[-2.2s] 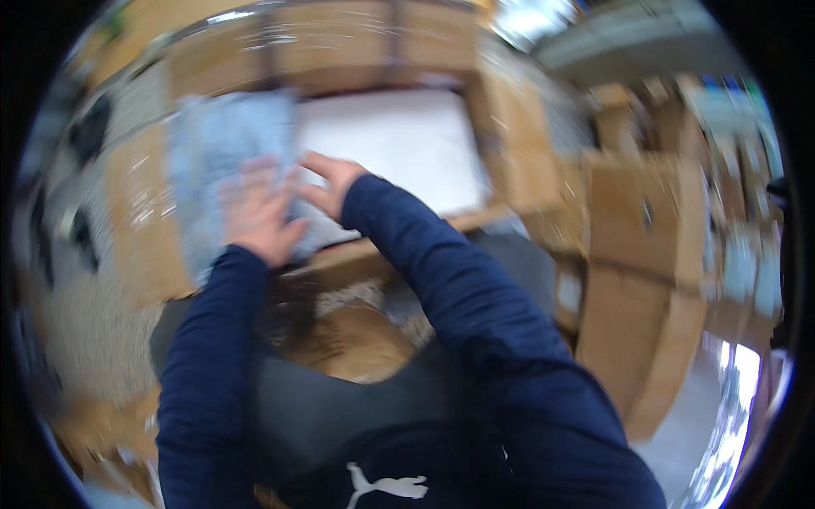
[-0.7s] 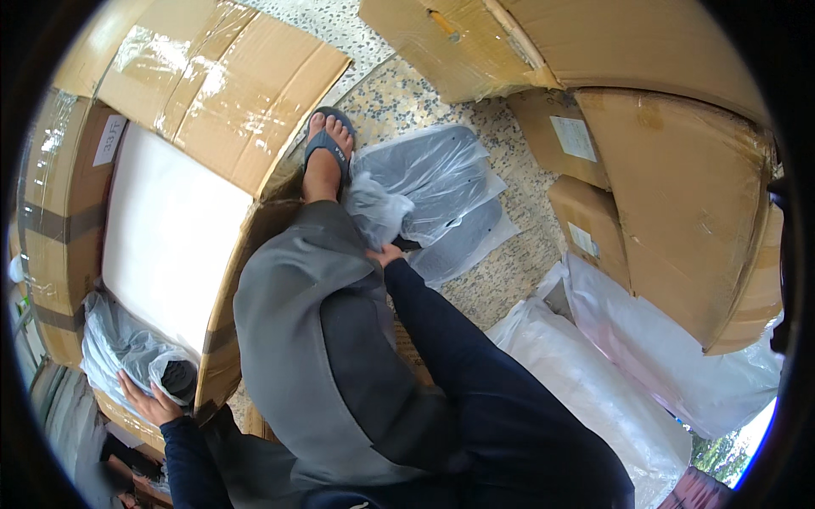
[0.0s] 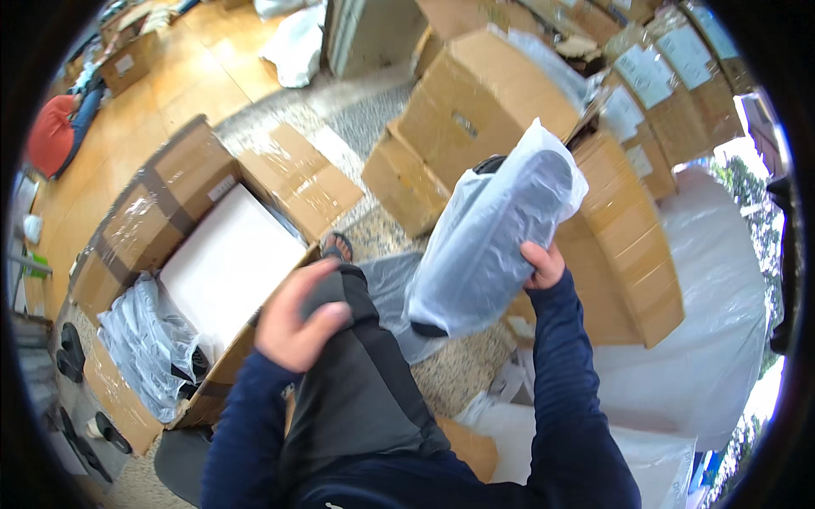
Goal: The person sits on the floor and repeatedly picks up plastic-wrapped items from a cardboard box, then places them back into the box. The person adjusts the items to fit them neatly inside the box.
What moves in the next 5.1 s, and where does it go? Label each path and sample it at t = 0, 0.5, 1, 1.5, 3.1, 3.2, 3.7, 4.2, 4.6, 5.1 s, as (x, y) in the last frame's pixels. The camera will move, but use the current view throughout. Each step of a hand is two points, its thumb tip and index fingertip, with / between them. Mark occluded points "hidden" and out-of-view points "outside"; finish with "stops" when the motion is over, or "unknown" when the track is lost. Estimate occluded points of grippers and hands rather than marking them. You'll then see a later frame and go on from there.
plastic-wrapped black sandal: (452, 229) (278, 351) (214, 380) (214, 368) (161, 302) hidden hidden hidden hidden hidden
plastic-wrapped black sandal: (500, 238) (367, 228) (244, 368) (202, 339) (173, 290) hidden hidden hidden hidden hidden
plastic-wrapped black sandal: hidden hidden hidden hidden hidden hidden (418, 340) (421, 342) (399, 308) (444, 257)
plastic-wrapped black sandal: (405, 292) (405, 292) (405, 292) (405, 292) (405, 292) (405, 292) (405, 292) (405, 292) (392, 277) (407, 246)
left hand: (326, 319)/(319, 276) (257, 373)/(255, 335) (233, 402)/(216, 358) (238, 410)/(221, 376) (211, 337)/(175, 306) (209, 337)/(179, 301) (183, 329)/(155, 302) (173, 336)/(149, 308) (180, 335)/(153, 306) (200, 332)/(165, 302)
right hand: (519, 248)/(504, 223) (452, 308)/(437, 262) (267, 337)/(260, 322) (249, 395)/(248, 326) (166, 293)/(176, 279) (188, 317)/(194, 307) (435, 324)/(450, 332) (428, 332)/(442, 343) (396, 297)/(412, 315) (429, 281)/(442, 276)

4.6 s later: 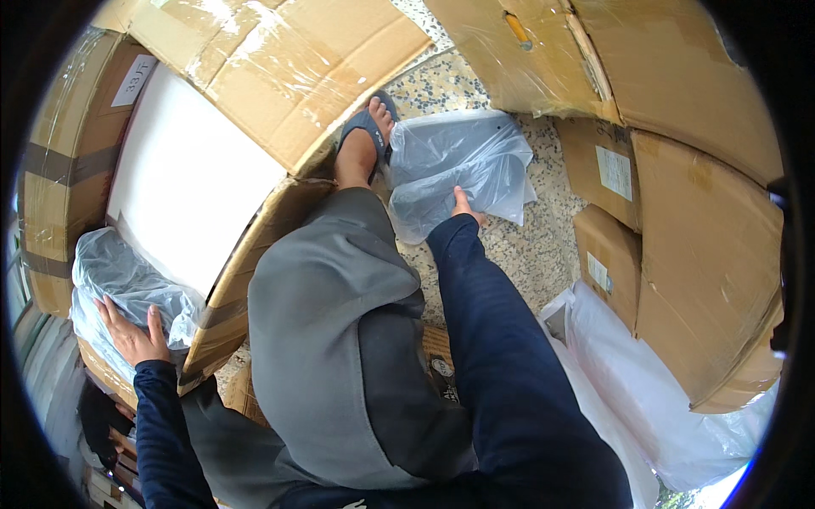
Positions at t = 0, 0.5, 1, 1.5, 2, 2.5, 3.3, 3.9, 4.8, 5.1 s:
large taped cardboard box: (178, 197) (178, 197) (178, 197) (178, 197) (178, 197) (178, 197) (171, 219) (182, 201) (194, 211) (190, 220)
plastic-wrapped black sandal: (458, 201) (554, 171) (159, 233) (173, 239) stops
plastic-wrapped black sandal: (458, 176) (533, 150) (158, 260) hidden hidden hidden (127, 301) stops
plastic-wrapped black sandal: (448, 137) (448, 137) (454, 142) (460, 146) (464, 149) (517, 178) (169, 176) (173, 195) (180, 189) (180, 189)
left hand: (145, 306)/(103, 295) (166, 297)/(115, 277) (143, 295)/(123, 274) (158, 240)/(131, 213) (128, 205)/(95, 187) (140, 218)/(117, 199) (131, 397)/(133, 390) (126, 310)/(100, 300) (91, 284)/(74, 288) (95, 284)/(78, 282)
right hand: (457, 187)/(473, 208) (516, 203)/(537, 195) (142, 232)/(121, 235) (272, 203)/(256, 160) (453, 144)/(457, 163) (535, 186)/(540, 183) (175, 213)/(183, 163) (147, 196)/(168, 165) (218, 163)/(225, 108) (180, 202)/(184, 175)

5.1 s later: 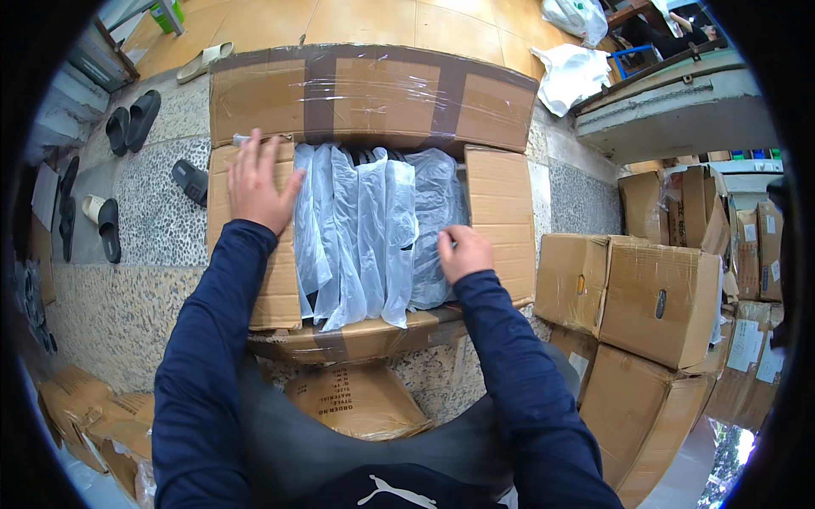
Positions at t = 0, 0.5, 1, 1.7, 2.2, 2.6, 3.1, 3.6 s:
large taped cardboard box: (378, 235) (372, 230) (369, 231) (359, 234) (367, 231) (379, 225) (378, 246) (374, 227)
plastic-wrapped black sandal: (434, 229) (421, 224) (421, 225) (414, 228) (426, 235) (426, 235) (426, 235) hidden
left hand: (299, 171)/(277, 140) (293, 164)/(268, 143) (293, 163)/(267, 144) (288, 164)/(265, 144) (290, 164)/(267, 144) (189, 126)/(196, 121) (242, 231)/(259, 200) (355, 267)/(335, 201)
right hand: (440, 238)/(452, 228) (419, 213)/(447, 212) (428, 212)/(443, 216) (412, 213)/(424, 217) (422, 232)/(440, 213) (519, 285)/(534, 283) (531, 310)/(541, 307) (451, 260)/(472, 235)

